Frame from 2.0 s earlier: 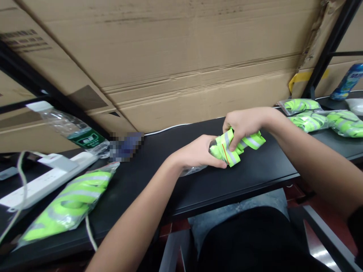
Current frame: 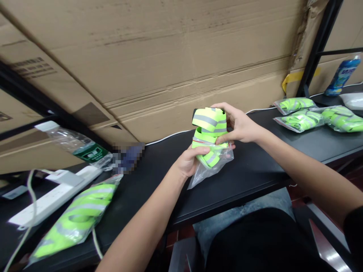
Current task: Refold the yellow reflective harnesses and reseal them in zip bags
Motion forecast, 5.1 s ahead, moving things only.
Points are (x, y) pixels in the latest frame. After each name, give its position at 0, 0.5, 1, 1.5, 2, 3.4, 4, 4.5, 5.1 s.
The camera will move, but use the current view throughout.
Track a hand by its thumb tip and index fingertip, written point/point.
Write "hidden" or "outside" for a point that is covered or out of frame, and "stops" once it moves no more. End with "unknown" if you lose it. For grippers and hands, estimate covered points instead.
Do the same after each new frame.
yellow reflective harness: (210, 136) (213, 140) (220, 142) (219, 141) (224, 144) (205, 150) (215, 157) (220, 155) (210, 150)
clear zip bag: (210, 161) (210, 162) (214, 162) (212, 163) (221, 162) (206, 153) (214, 158) (221, 155) (212, 149)
left hand: (213, 149)/(223, 132) (220, 149)/(221, 142) (229, 146)/(223, 139) (227, 144)/(221, 139) (228, 151)/(226, 138) (230, 169)/(237, 139) (222, 173)/(228, 147) (229, 167)/(229, 144) (221, 163)/(218, 139)
right hand: (218, 146)/(210, 112) (223, 146)/(215, 123) (230, 145)/(218, 118) (223, 135)/(232, 141) (229, 136)/(224, 120) (227, 156)/(227, 157) (228, 153)/(229, 157) (231, 149)/(231, 148) (234, 144)/(233, 143)

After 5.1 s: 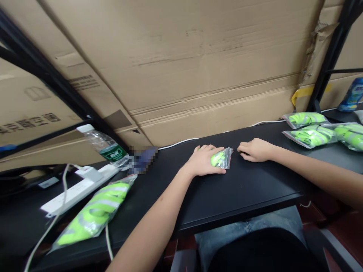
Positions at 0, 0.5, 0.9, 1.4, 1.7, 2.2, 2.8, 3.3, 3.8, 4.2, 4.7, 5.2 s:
yellow reflective harness: (217, 159) (216, 157) (221, 150) (230, 170) (229, 168) (231, 168) (234, 168) (234, 170) (237, 172) (238, 177) (242, 184) (241, 181)
clear zip bag: (220, 159) (219, 158) (221, 149) (230, 166) (228, 165) (231, 164) (233, 165) (234, 166) (237, 169) (238, 175) (242, 182) (241, 179)
left hand: (227, 173)/(225, 149) (222, 170)/(224, 147) (221, 152)/(225, 145) (215, 136)/(226, 139) (214, 138)/(221, 142) (216, 140)/(218, 142) (218, 143)/(218, 145) (219, 142)/(219, 143) (220, 143)/(220, 147) (228, 146)/(227, 147) (235, 150)/(233, 151) (231, 153)/(224, 157)
right hand: (241, 154)/(240, 154) (234, 161)/(233, 161) (234, 151)/(232, 146) (237, 136)/(238, 134) (237, 136)/(239, 141) (238, 135)/(242, 140) (237, 136)/(240, 140) (236, 138)/(238, 141) (235, 142)/(236, 144) (233, 147)/(234, 147) (231, 154)/(232, 153) (237, 151)/(249, 150)

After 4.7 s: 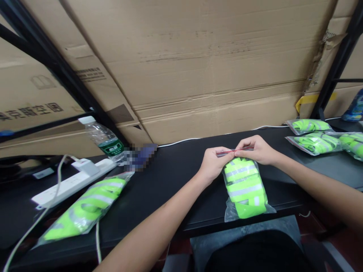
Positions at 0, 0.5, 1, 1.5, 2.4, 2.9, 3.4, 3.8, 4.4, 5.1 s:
yellow reflective harness: (246, 187) (244, 184) (242, 185) (240, 168) (86, 179) (99, 176) stops
clear zip bag: (246, 185) (244, 181) (241, 182) (239, 165) (88, 178) (101, 175) stops
bagged yellow harness: (315, 143) (315, 143) (315, 143) (315, 143) (315, 143) (315, 143) (315, 143) (315, 143) (291, 135) (307, 137)
left hand: (238, 152)/(236, 153) (234, 155)/(226, 159) (231, 149)/(218, 160) (250, 169)/(229, 151) (101, 163)/(92, 169) (114, 162)/(101, 168) (202, 181)/(201, 182) (236, 170)/(233, 173) (238, 166)/(233, 169) (239, 167)/(234, 169)
right hand: (234, 156)/(235, 155) (240, 153)/(252, 153) (237, 146)/(254, 151) (243, 133)/(247, 146) unknown

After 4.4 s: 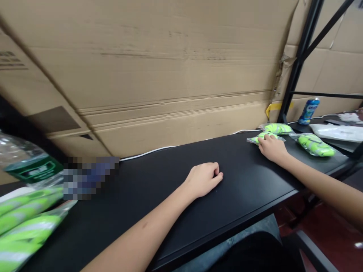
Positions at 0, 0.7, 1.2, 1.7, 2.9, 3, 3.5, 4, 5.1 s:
yellow reflective harness: (315, 145) (315, 145) (314, 145) hidden (194, 165) (192, 168) (185, 167) (193, 160) (195, 163)
clear zip bag: (314, 144) (314, 144) (313, 144) hidden (196, 164) (194, 166) (187, 165) (195, 158) (197, 162)
bagged yellow harness: (267, 138) (278, 140) (292, 145) stops
left hand: (221, 173)/(217, 178) (222, 174)/(217, 177) (223, 175)/(218, 178) (230, 165)/(227, 160) (196, 153)/(199, 150) (194, 155)/(198, 152) (189, 153)/(187, 148) (210, 156)/(204, 156) (203, 172)/(199, 150)
right hand: (260, 144)/(260, 144) (272, 142)/(275, 140) (305, 142)/(324, 140) (266, 145)/(281, 125) (236, 141)/(235, 148) (216, 149)/(219, 154) (207, 158)/(213, 162) (206, 153)/(216, 159) (216, 161)/(214, 157)

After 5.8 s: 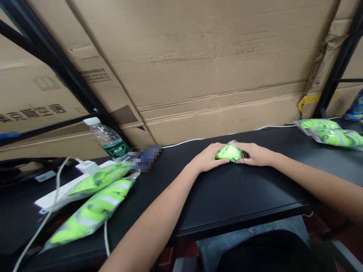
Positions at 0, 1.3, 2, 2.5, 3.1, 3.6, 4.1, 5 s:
yellow reflective harness: (229, 153) (233, 152) (232, 146) (227, 154) (232, 154) (232, 157) (231, 162) (223, 160)
clear zip bag: (230, 152) (229, 151) (200, 138) (192, 126) (273, 106) (287, 132) (292, 132) (292, 132)
left hand: (230, 160)/(230, 147) (227, 161)/(230, 152) (194, 141)/(190, 139) (199, 131)/(196, 134) (246, 155)/(234, 143) (221, 170)/(233, 155) (227, 164)/(230, 156) (204, 147)/(207, 143)
right hand: (238, 161)/(229, 145) (246, 150)/(235, 149) (250, 148)/(239, 149) (236, 171)/(228, 160) (276, 111)/(276, 118) (271, 122)/(276, 118) (238, 159)/(230, 152) (241, 178)/(232, 176)

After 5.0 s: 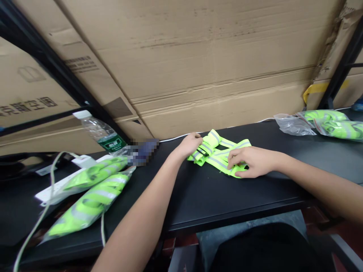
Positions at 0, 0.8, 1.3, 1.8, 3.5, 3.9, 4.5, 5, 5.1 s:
yellow reflective harness: (220, 154) (234, 143) (235, 144) (233, 145) (251, 157) (246, 161) (243, 161) (243, 159) (241, 160)
left hand: (201, 141)/(204, 137) (220, 154)/(223, 142) (222, 149)/(226, 140) (227, 170)/(223, 160) (242, 167)/(246, 160) (235, 186)/(233, 168) (233, 196)/(238, 177) (225, 175)/(227, 157) (217, 170)/(218, 152)
right hand: (237, 173)/(229, 172) (239, 136)/(243, 143) (240, 154)/(238, 146) (237, 153)/(235, 153) (263, 165)/(252, 144) (253, 181)/(246, 169) (272, 204)/(255, 176) (250, 179)/(241, 164) (250, 172)/(244, 167)

